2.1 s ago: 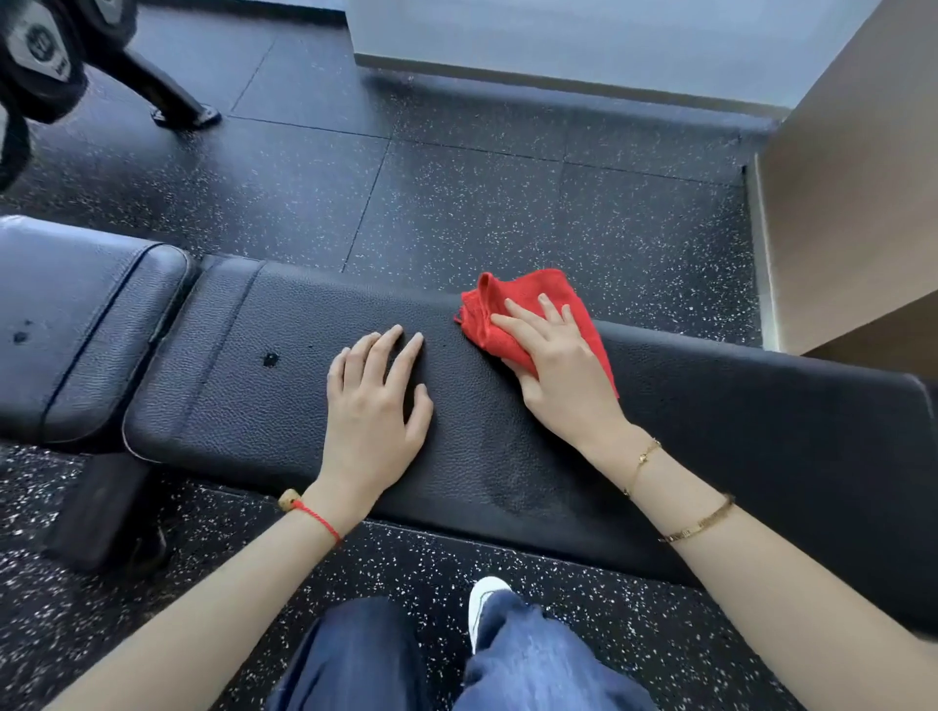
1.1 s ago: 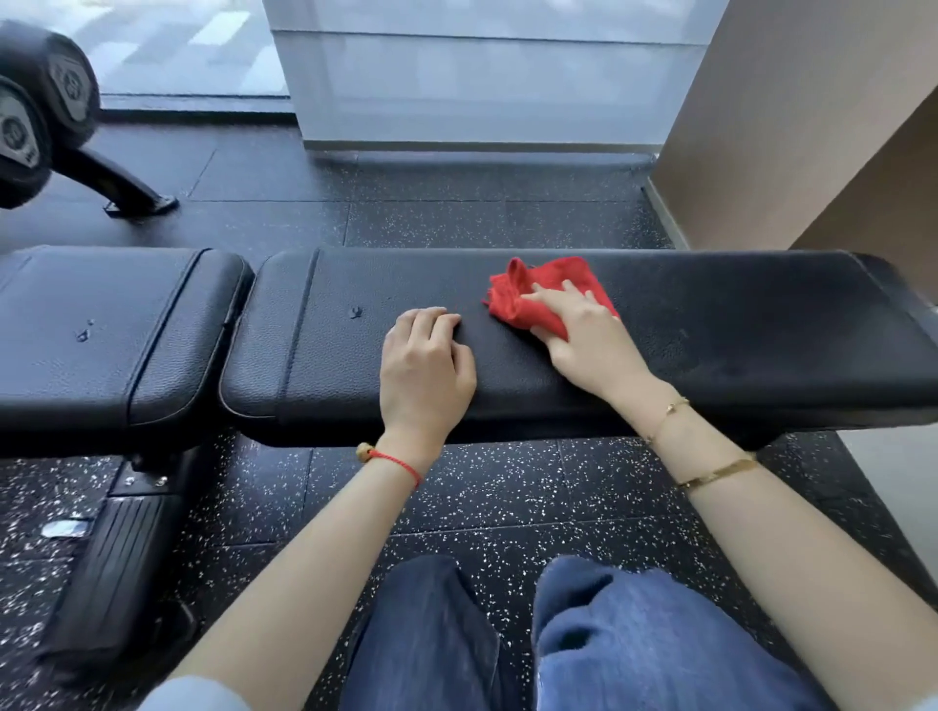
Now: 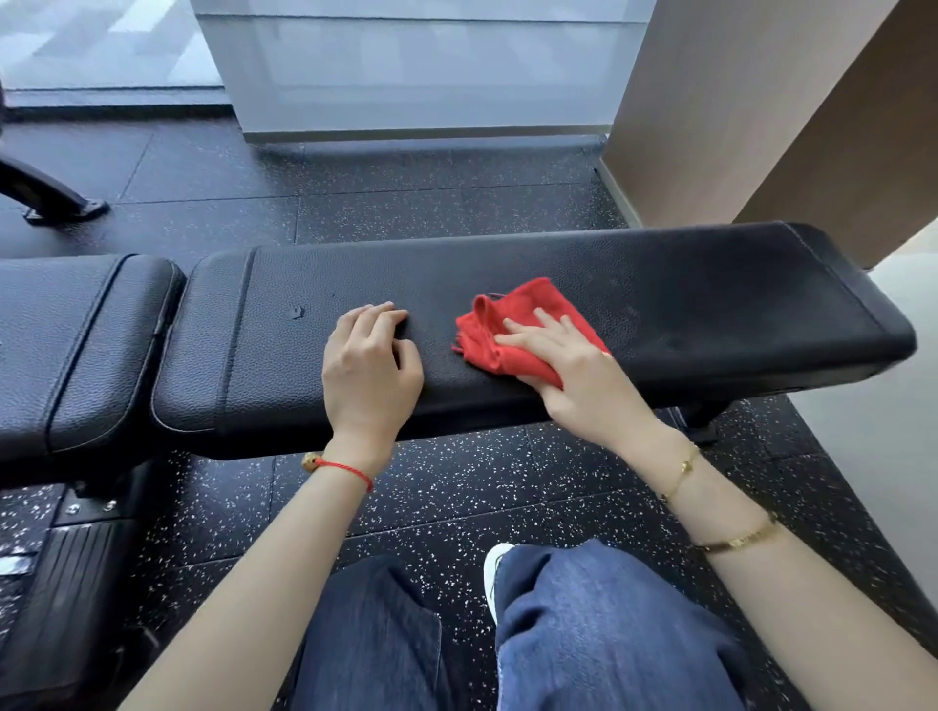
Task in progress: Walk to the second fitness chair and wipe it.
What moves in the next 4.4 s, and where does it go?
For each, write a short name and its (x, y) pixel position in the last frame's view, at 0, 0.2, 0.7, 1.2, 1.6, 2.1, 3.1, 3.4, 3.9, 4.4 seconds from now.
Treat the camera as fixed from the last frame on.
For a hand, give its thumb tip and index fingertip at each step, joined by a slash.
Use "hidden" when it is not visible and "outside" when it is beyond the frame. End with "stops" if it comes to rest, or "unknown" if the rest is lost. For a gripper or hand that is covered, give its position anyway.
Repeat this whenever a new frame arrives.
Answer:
red cloth: (520, 328) (616, 295) (587, 289) (551, 295) (466, 317) (477, 275) (371, 246) (319, 312) (273, 300) (313, 297)
left hand: (394, 343)/(398, 320) (395, 342)/(398, 320) (394, 342)/(398, 322) (392, 343)/(396, 322) (394, 344)/(396, 323) (395, 343)/(397, 321) (201, 351)/(216, 327) (200, 351)/(216, 328) (203, 350)/(211, 328) (203, 350)/(219, 327)
right hand: (526, 376)/(501, 339) (597, 327)/(591, 293) (574, 322)/(566, 289) (544, 331)/(532, 295) (462, 366)/(436, 330) (470, 317)/(452, 281) (359, 280)/(339, 253) (333, 359)/(301, 331) (277, 348)/(247, 317) (311, 341)/(283, 309)

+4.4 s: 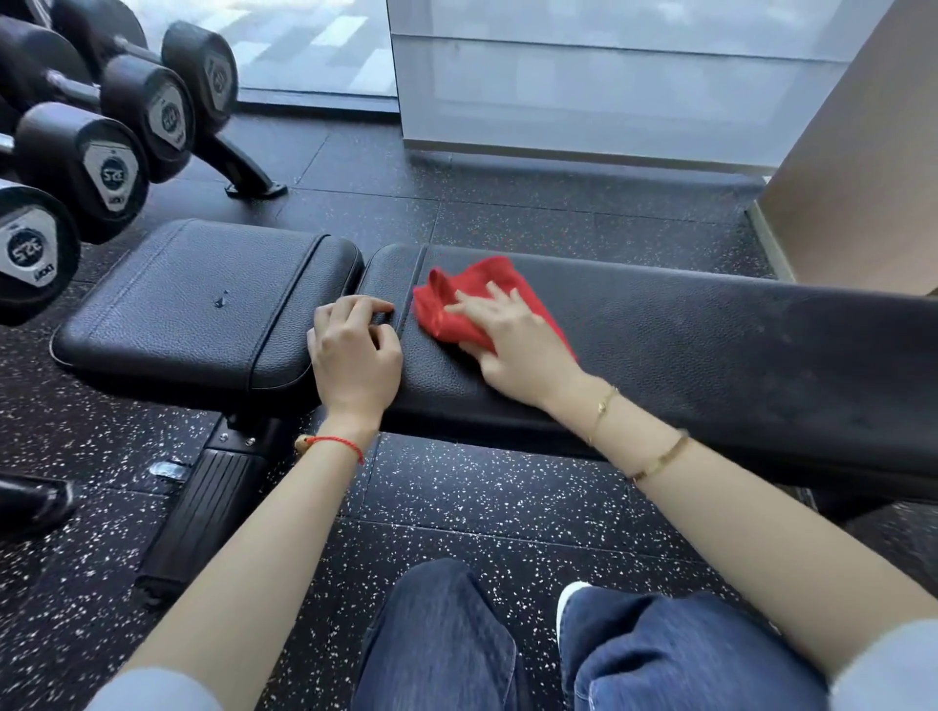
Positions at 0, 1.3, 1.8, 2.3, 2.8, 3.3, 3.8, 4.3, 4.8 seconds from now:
red cloth: (479, 302) (592, 350) (466, 312) (368, 259) (270, 248) (261, 261) (235, 276) (146, 231) (197, 278)
left hand: (376, 331)/(390, 313) (375, 333)/(383, 315) (376, 333)/(381, 311) (125, 346)/(130, 317) (117, 317)/(129, 295) (113, 320)/(127, 294) (110, 320)/(121, 293) (104, 321)/(86, 284) (109, 323)/(113, 295)
right hand: (470, 342)/(450, 307) (578, 392)/(562, 355) (454, 352)/(437, 315) (362, 279)/(354, 259) (268, 279)/(242, 258) (275, 291)/(243, 268) (251, 307)/(219, 284) (149, 266)/(128, 245) (202, 317)/(174, 291)

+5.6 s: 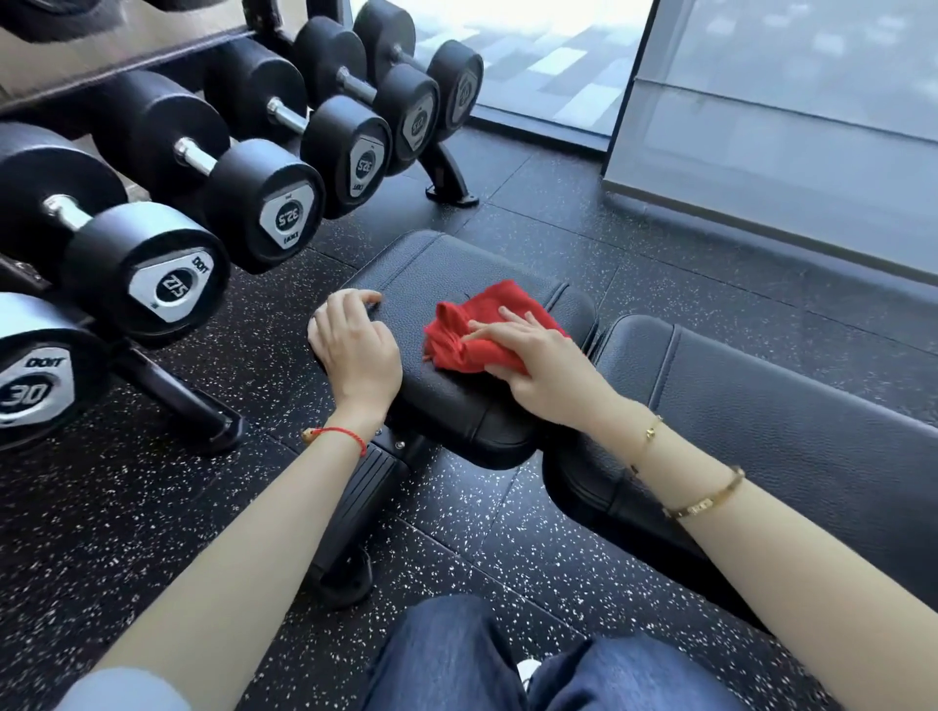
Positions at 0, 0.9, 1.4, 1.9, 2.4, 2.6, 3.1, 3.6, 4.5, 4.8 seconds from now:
red cloth: (484, 325) (470, 299) (529, 364) (661, 377) (703, 416) (739, 460) (694, 429) (834, 415) (789, 432) (786, 446)
left hand: (366, 329)/(373, 301) (361, 325)/(366, 303) (413, 338)/(427, 316) (550, 376)/(542, 356) (547, 376)/(540, 358) (546, 376)/(539, 357) (548, 379)/(542, 361) (613, 408)/(623, 391) (594, 420)/(593, 404) (594, 420)/(594, 400)
right hand: (490, 364)/(467, 334) (477, 332)/(459, 305) (530, 408)/(505, 375) (647, 422)/(628, 377) (689, 465)/(673, 415) (734, 517)/(714, 466) (678, 476)/(667, 425) (789, 436)/(786, 398) (742, 467)/(752, 415) (841, 454)/(887, 437)

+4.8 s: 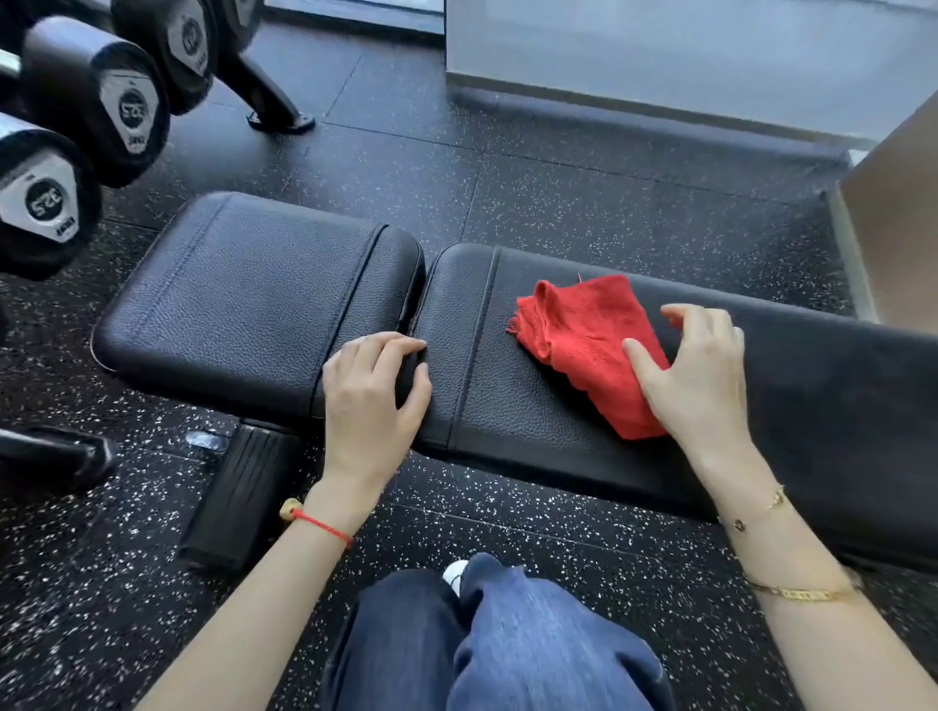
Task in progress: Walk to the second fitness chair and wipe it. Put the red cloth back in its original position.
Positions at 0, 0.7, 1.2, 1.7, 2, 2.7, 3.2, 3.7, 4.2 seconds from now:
red cloth: (592, 342) (667, 354) hidden hidden hidden hidden hidden hidden hidden
left hand: (420, 367)/(417, 346) (429, 332)/(444, 315) unknown
right hand: (630, 340)/(665, 314) (702, 316)/(694, 314) unknown

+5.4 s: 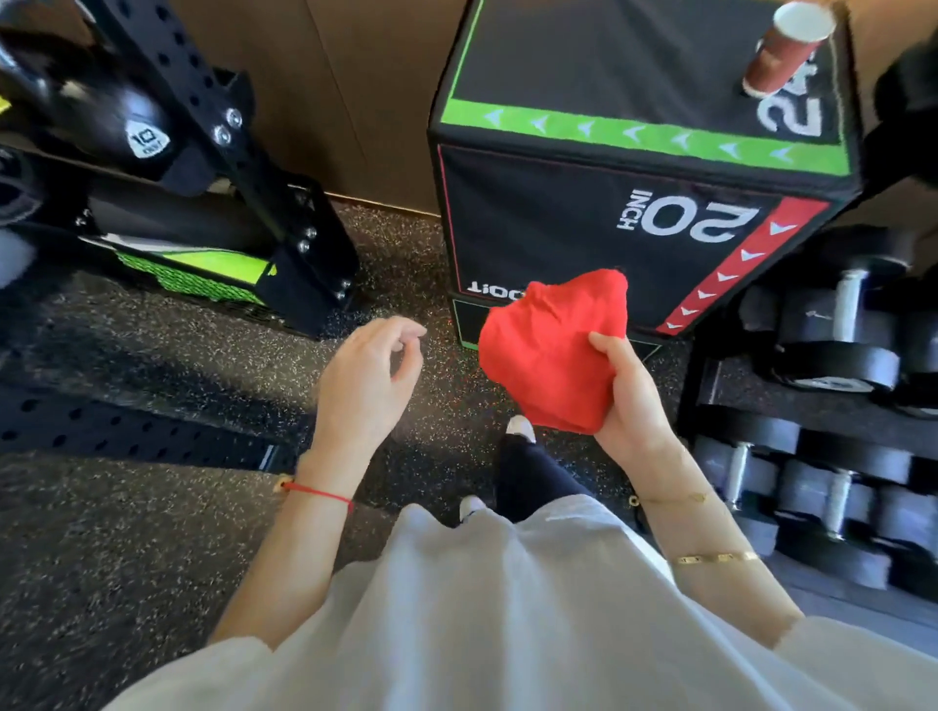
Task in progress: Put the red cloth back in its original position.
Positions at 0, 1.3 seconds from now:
red cloth: (555, 349) (574, 59)
left hand: (411, 342)/(421, 333) (512, 77)/(521, 74)
right hand: (584, 337)/(578, 322) (597, 47)/(595, 36)

